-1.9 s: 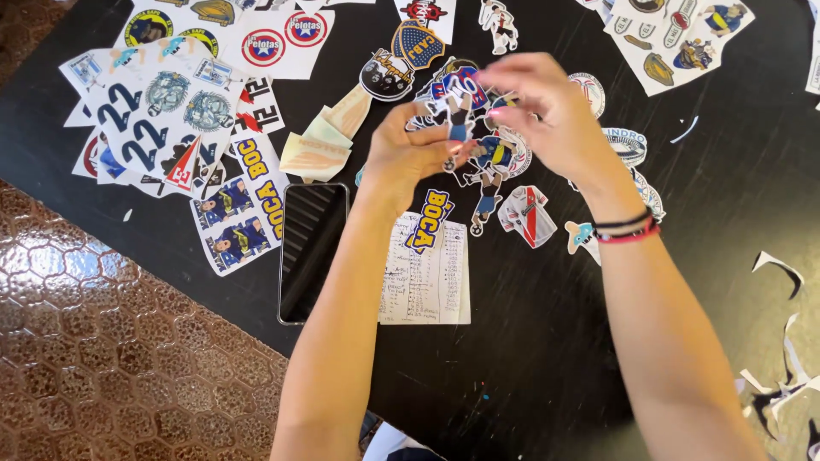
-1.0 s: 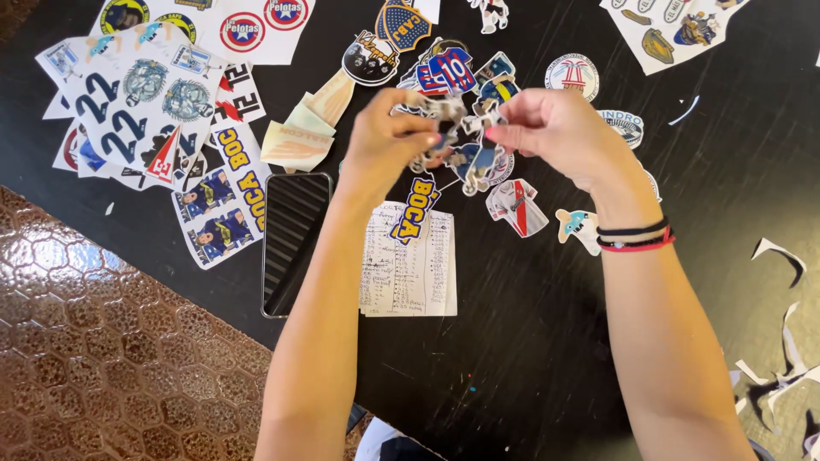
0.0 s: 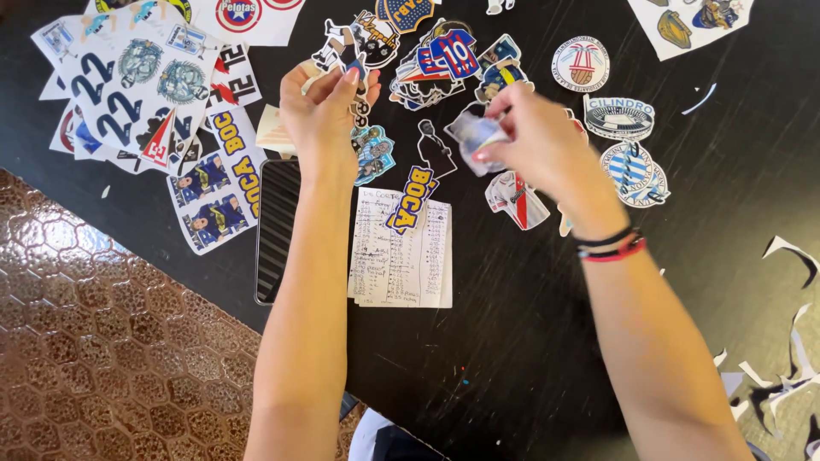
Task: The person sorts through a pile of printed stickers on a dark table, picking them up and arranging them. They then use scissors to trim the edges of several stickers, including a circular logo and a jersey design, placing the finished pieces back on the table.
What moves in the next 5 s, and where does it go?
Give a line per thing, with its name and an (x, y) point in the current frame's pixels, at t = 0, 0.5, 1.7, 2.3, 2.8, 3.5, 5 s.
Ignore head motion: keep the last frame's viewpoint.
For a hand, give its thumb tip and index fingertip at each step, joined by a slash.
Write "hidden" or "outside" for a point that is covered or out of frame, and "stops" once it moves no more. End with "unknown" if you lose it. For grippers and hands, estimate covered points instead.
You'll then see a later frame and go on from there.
small bunch of footballer figure stickers: (338, 58) (373, 47) (311, 66) (305, 66) (318, 74) (306, 70) (298, 79)
blue and yellow footballer sticker: (477, 141) (484, 280) stops
blue and red number 10 jersey sticker: (450, 55) (450, 55) (434, 49) (464, 37) outside (350, 89) (338, 96)
red and white pennant sticker: (413, 92) (413, 92) (413, 92) (413, 92) (413, 92) (413, 92) (470, 121)
left hand: (351, 70)/(321, 67) (394, 60)/(366, 45) (319, 88)/(287, 90) (311, 87)/(278, 92) (328, 92)/(295, 91) (336, 90)/(300, 95) (325, 89)/(291, 110)
right hand: (477, 157)/(491, 121) (484, 272)/(501, 269) (412, 71)/(440, 43) (477, 39)/(454, 15) outside (440, 48)/(439, 23) (489, 111)/(489, 116)

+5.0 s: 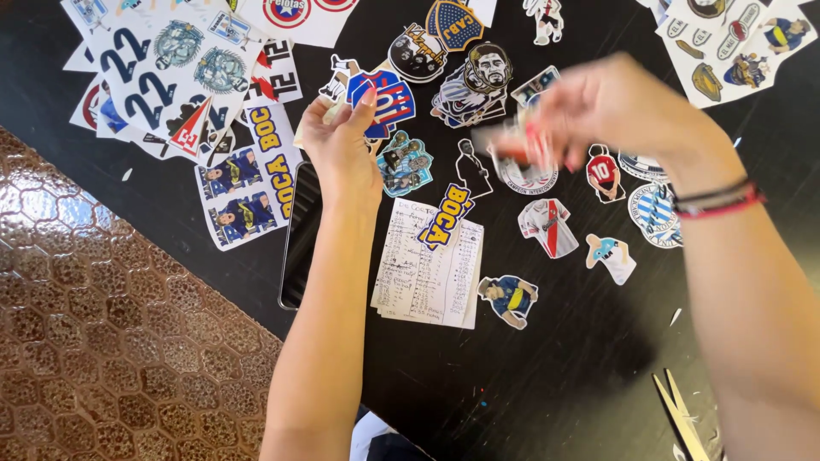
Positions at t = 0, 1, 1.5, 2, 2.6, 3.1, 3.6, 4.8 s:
small bunch of footballer figure stickers: (346, 79) (341, 79) (422, 103) (425, 106) (425, 103) (390, 88) (521, 219) (594, 337)
blue and red number 10 jersey sticker: (383, 101) (380, 100) (446, 135) (448, 139) (448, 137) (419, 120) (523, 236) (573, 367)
red and white pennant sticker: (515, 143) (508, 240) stops
stack of assorted cut stickers: (471, 86) (466, 95) (468, 88) (467, 88) (475, 89) (622, 99) outside (589, 426)
black and gold face sticker: (487, 67) (475, 76) (470, 79) (466, 77) (478, 71) (623, 236) outside (650, 447)
left hand: (372, 93)/(333, 110) (367, 91)/(328, 104) (444, 123)/(413, 109) (444, 126)/(415, 114) (445, 125)/(415, 111) (412, 113)/(374, 91) (537, 233)/(503, 217) (583, 435)/(570, 373)
right hand: (536, 136)/(534, 140) (474, 91)/(480, 81) (461, 109)/(489, 58) (451, 117)/(492, 80) (458, 99)/(479, 61) (625, 106)/(641, 44) outside/(800, 416) outside/(667, 434)

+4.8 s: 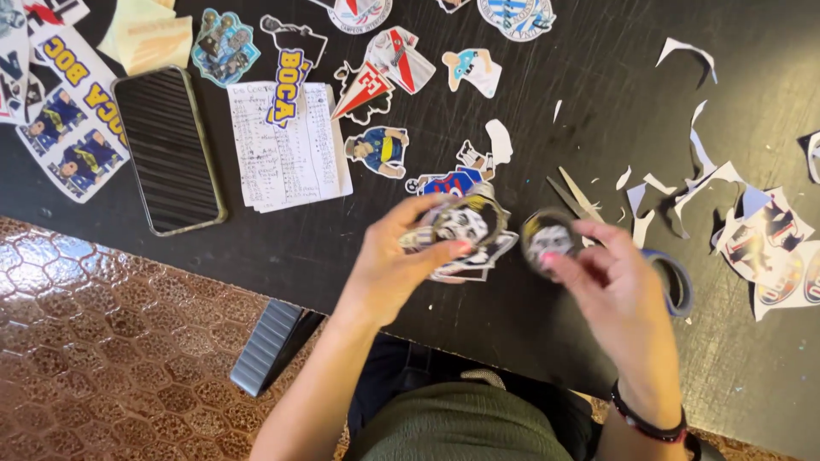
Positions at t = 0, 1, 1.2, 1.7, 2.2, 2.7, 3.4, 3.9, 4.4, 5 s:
stack of assorted cut stickers: (459, 233) (471, 261) (471, 263) (473, 263) (458, 242) (429, 260) (498, 297) (469, 258) (369, 225) (373, 214)
black and gold face sticker: (550, 242) (524, 253) stops
pale striped figure sticker: hidden hidden hidden (509, 256) (541, 259) (525, 277) (517, 277) stops
black and white husky sticker: hidden hidden hidden hidden (455, 241) (432, 259) (453, 258) (469, 258) (365, 227) (368, 215)
left hand: (469, 249)/(455, 200) (482, 287)/(459, 233) (492, 300)/(469, 236) (489, 281)/(469, 230) (463, 266)/(434, 226) (429, 281)/(403, 240) (483, 309)/(488, 274) (465, 276)/(452, 244) (377, 250)/(345, 230) (369, 239)/(348, 214)
right hand: (546, 260)/(568, 227) (521, 267)/(536, 230) (494, 270)/(512, 227) (541, 263)/(532, 256) (569, 261)/(575, 244) (533, 249)/(526, 240) (457, 221)/(425, 166) (457, 211)/(425, 185) (450, 169)/(432, 148) (446, 173)/(438, 135)

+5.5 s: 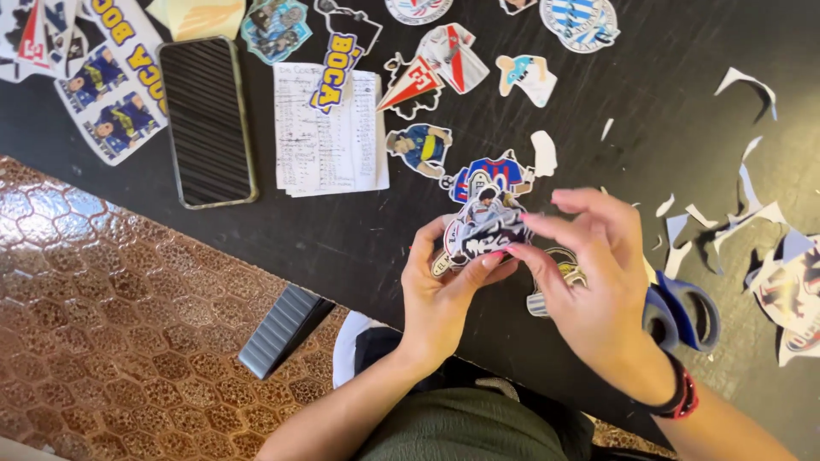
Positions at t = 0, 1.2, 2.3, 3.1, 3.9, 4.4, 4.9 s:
stack of assorted cut stickers: (482, 230) (513, 257) (425, 212) (493, 216) (476, 211) (386, 199) (403, 200)
black and white husky sticker: (495, 236) (621, 322) (519, 349) (528, 272) (515, 319) (576, 304) (603, 290)
Argentina number 10 player sticker: (479, 215) (535, 254) (487, 282) stops
white-shirted footballers sticker: hidden hidden (425, 207) (487, 214) (468, 208) (375, 195) (393, 193)
left hand: (490, 260)/(464, 224) (513, 294)/(509, 234) (436, 247)/(415, 199) (496, 253)/(485, 226) (478, 251)/(465, 222) (395, 234)/(381, 217) (407, 235)/(397, 214)
right hand: (517, 243)/(532, 219) (577, 279)/(576, 256) (513, 300)/(547, 265) (538, 271)/(561, 251) (523, 314)/(525, 304) (595, 301)/(607, 285) (628, 284)/(632, 273)

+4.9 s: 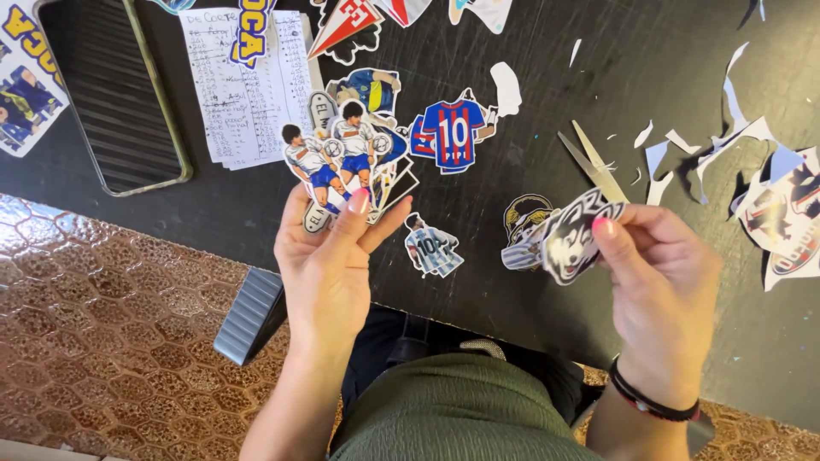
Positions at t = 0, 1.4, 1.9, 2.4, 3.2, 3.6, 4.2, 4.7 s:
stack of assorted cut stickers: (346, 160) (557, 327) (560, 342) (421, 236) (505, 219) (515, 234) (479, 214) (489, 224)
pale striped figure sticker: (525, 252) (540, 243) (531, 253) (590, 284) stops
black and white husky sticker: (579, 236) (611, 241) (562, 238) (597, 264) hidden hidden hidden hidden
white-shirted footballers sticker: (333, 154) hidden hidden (431, 234) (520, 210) (529, 234) (548, 233) hidden
blue and gold sticker with daisies: hidden hidden hidden hidden hidden hidden (485, 208) (501, 229)
left hand: (355, 200)/(343, 178) (493, 309)/(532, 312) (490, 312)/(537, 326) (425, 259)/(406, 235) (500, 255)/(495, 231) (508, 267)/(502, 237) (474, 240)/(467, 214) (487, 257)/(480, 223)
right hand: (605, 226)/(610, 214) (644, 214)/(629, 220) (584, 224)/(578, 226) (621, 246)/(617, 248) (542, 246)/(561, 206) (514, 242)/(538, 227) (583, 218)/(601, 187) (513, 244)/(539, 214)

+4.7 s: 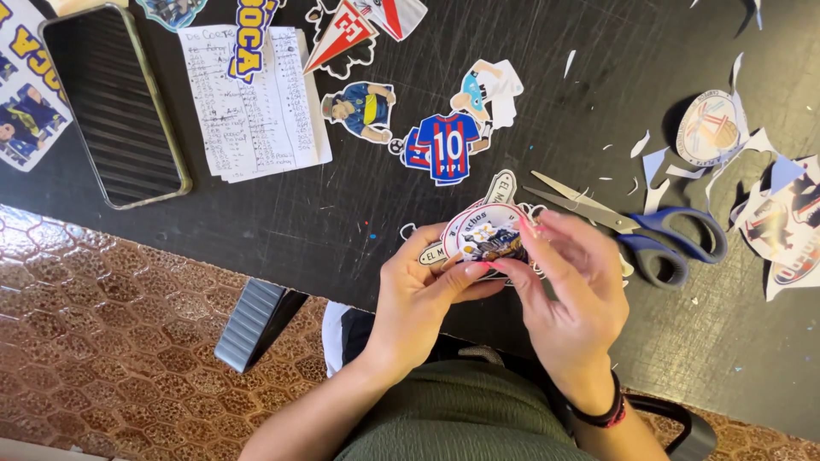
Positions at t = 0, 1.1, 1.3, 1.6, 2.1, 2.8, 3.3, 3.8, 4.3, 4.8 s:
stack of assorted cut stickers: (480, 234) (474, 223) (457, 213) (456, 218) (477, 228) (489, 227) (484, 214) (490, 224) (499, 229) (492, 226)
blue and gold sticker with daisies: (492, 239) (514, 234) (543, 238) (526, 249) (526, 249) (526, 249) (526, 249) hidden hidden hidden
blue and gold sticker with daisies: hidden hidden (483, 217) (479, 224) (502, 232) (514, 230) (571, 253) hidden hidden hidden
navy-shirted player sticker with raised arms: hidden hidden hidden hidden hidden hidden (498, 216) (504, 232) (515, 255) (516, 271)
left hand: (478, 267)/(472, 232) (479, 260)/(468, 228) (461, 250)/(447, 225) (458, 255)/(444, 232) (475, 264)/(465, 234) (483, 259)/(478, 230) (478, 241)/(467, 217) (490, 254)/(479, 222) (489, 259)/(492, 227) (468, 224)/(487, 223)
right hand: (504, 254)/(527, 225) (532, 251)/(558, 233) (543, 265)/(577, 229) (527, 262)/(566, 217) (500, 250)/(527, 208) (515, 245)/(533, 204) (586, 240)/(602, 232) (540, 233)/(553, 217) (539, 257)/(536, 256) (542, 257)/(532, 261)

